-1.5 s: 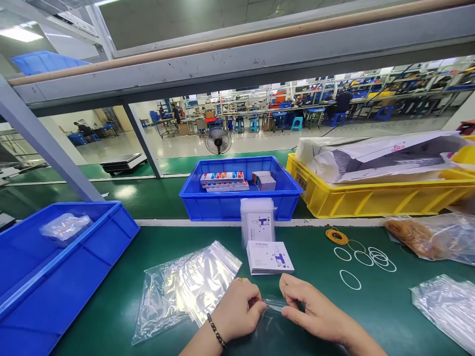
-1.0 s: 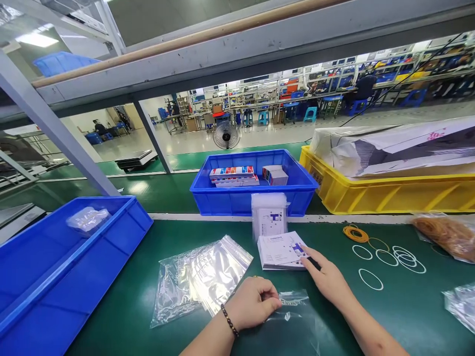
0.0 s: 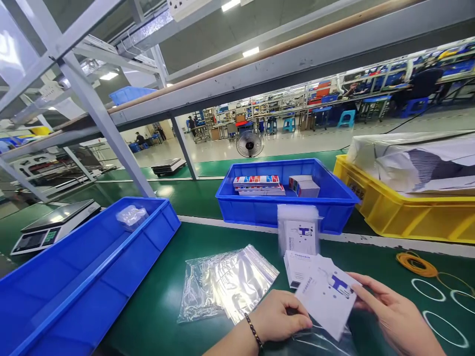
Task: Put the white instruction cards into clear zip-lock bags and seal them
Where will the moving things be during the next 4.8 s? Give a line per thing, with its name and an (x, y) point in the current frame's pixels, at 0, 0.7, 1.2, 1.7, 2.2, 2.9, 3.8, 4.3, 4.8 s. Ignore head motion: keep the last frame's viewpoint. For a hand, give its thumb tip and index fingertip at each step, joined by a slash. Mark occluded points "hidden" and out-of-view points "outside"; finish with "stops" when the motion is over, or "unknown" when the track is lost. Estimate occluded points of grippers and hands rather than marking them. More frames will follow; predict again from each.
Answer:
clear zip-lock bag: (321, 339) outside outside outside (323, 339) outside (331, 333) (325, 355) (323, 354)
white instruction card: (327, 295) outside outside outside (322, 335) outside (335, 323) outside outside
left hand: (313, 323)/(314, 323) (315, 312)/(314, 320) (311, 307)/(302, 310) (307, 298)/(298, 304) (306, 300)/(297, 315) (310, 299)/(299, 307) (313, 312)/(302, 328) (307, 297)/(299, 305) (309, 302)/(300, 308)
right hand: (346, 279)/(341, 275) (324, 337)/(329, 351) (323, 317)/(312, 301) (314, 313)/(329, 331) (332, 296)/(336, 309) (317, 315)/(329, 328) (342, 289)/(333, 288) (321, 314)/(331, 330) (315, 305)/(328, 322)

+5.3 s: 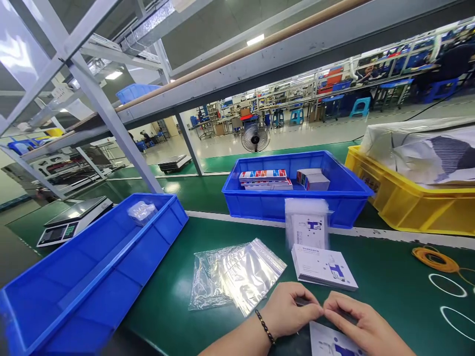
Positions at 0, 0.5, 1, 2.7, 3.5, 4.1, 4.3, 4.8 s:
clear zip-lock bag: (330, 338) (322, 320) (322, 320) hidden hidden hidden hidden hidden
clear zip-lock bag: hidden (246, 270) (247, 270) (293, 315) (309, 331) (330, 343) (328, 344) outside
white instruction card: (324, 265) (324, 265) (324, 265) (324, 265) (324, 265) (324, 265) (323, 263) (329, 284)
left hand: (320, 305)/(318, 308) (277, 269)/(281, 270) (269, 270)/(263, 271) (317, 308)/(320, 324) (299, 290)/(304, 300) (306, 311)/(307, 318) (312, 318)/(315, 323) (317, 318)/(320, 323)
right hand: (319, 307)/(332, 327) (328, 300)/(329, 304) (329, 301)/(326, 304) unknown

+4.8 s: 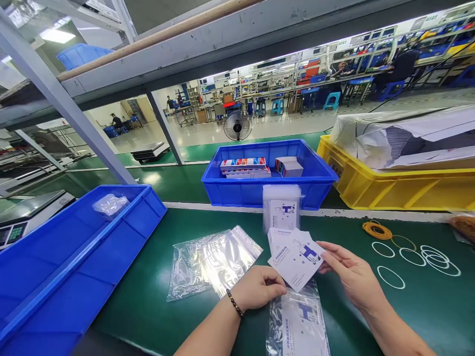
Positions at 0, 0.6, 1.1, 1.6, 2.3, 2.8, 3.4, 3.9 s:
white instruction card: (298, 260) (292, 325) (296, 325) (291, 326) (297, 321) stops
clear zip-lock bag: hidden hidden hidden hidden (225, 254) (260, 268) (264, 286) (262, 283)
left hand: (286, 290)/(288, 294) (286, 284)/(288, 289) (288, 278)/(280, 282) (288, 286)/(287, 288) (247, 259)/(245, 250) (267, 271)/(271, 257) (281, 264)/(280, 284) (285, 278)/(283, 293)
right hand: (319, 250)/(313, 243) (300, 288)/(303, 299) (297, 284)/(291, 274) (287, 282)/(298, 295) (297, 269)/(299, 275) (289, 277)/(283, 276) (290, 283)/(269, 267) (287, 281)/(289, 295)

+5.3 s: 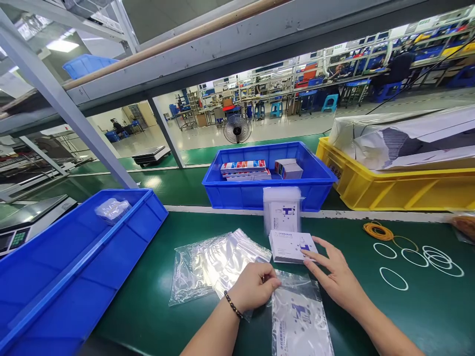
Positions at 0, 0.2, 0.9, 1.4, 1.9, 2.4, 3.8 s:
white instruction card: (293, 244) (295, 244) (300, 292) (298, 324) (297, 326) (296, 317) (296, 317)
left hand: (278, 283)/(274, 289) (284, 290)/(280, 293) (287, 287)/(287, 290) (290, 280)/(283, 281) (288, 285)/(287, 288) (275, 269)/(276, 271) (282, 288)/(287, 285)
right hand: (306, 261)/(300, 256) (314, 251)/(308, 247) (309, 264)/(306, 266) (298, 285)/(296, 290) (292, 281)/(286, 273) (294, 281)/(286, 268) (290, 280)/(278, 268)

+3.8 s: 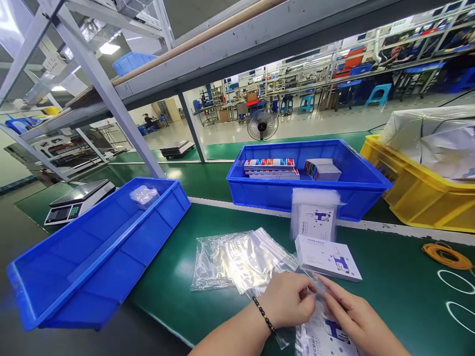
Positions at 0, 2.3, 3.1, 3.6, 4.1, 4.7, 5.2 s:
clear zip-lock bag: (289, 302) (325, 312) (327, 329) (330, 340) (330, 339) stops
white instruction card: (328, 257) (331, 254) (339, 269) (346, 281) (326, 350) (329, 345) (330, 346)
left hand: (311, 298)/(317, 297) (325, 318)/(326, 319) (320, 299)/(320, 297) (323, 302)/(320, 305) (323, 296)/(321, 304) (317, 293)/(314, 296) (319, 296)/(318, 302)
right hand: (322, 292)/(306, 276) (352, 262)/(350, 259) unknown

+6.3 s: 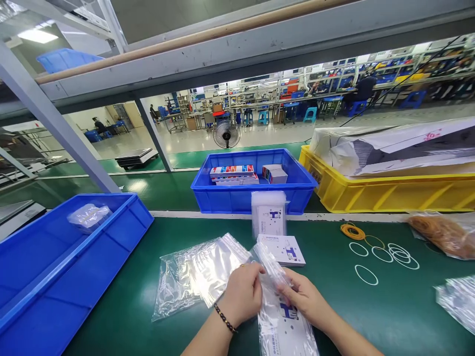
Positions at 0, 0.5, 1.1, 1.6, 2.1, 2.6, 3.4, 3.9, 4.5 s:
clear zip-lock bag: (271, 282) (270, 287) (278, 297) (282, 303) (285, 308) (287, 315) (286, 317) (278, 310) (284, 312)
left hand: (255, 278)/(265, 275) (253, 261)/(249, 274) (239, 253)/(233, 247) (265, 270)/(261, 287) (277, 283)/(273, 294) (275, 283)/(272, 295) (273, 285)/(267, 299) (264, 269)/(260, 282) (263, 287)/(263, 296)
right hand: (274, 279)/(272, 285) (276, 284)/(278, 292) (283, 281)/(278, 284) (275, 295)/(264, 279) (278, 296)/(273, 294) (280, 292)/(273, 294) (279, 285)/(278, 296) (280, 287)/(271, 290) (291, 269)/(285, 264)

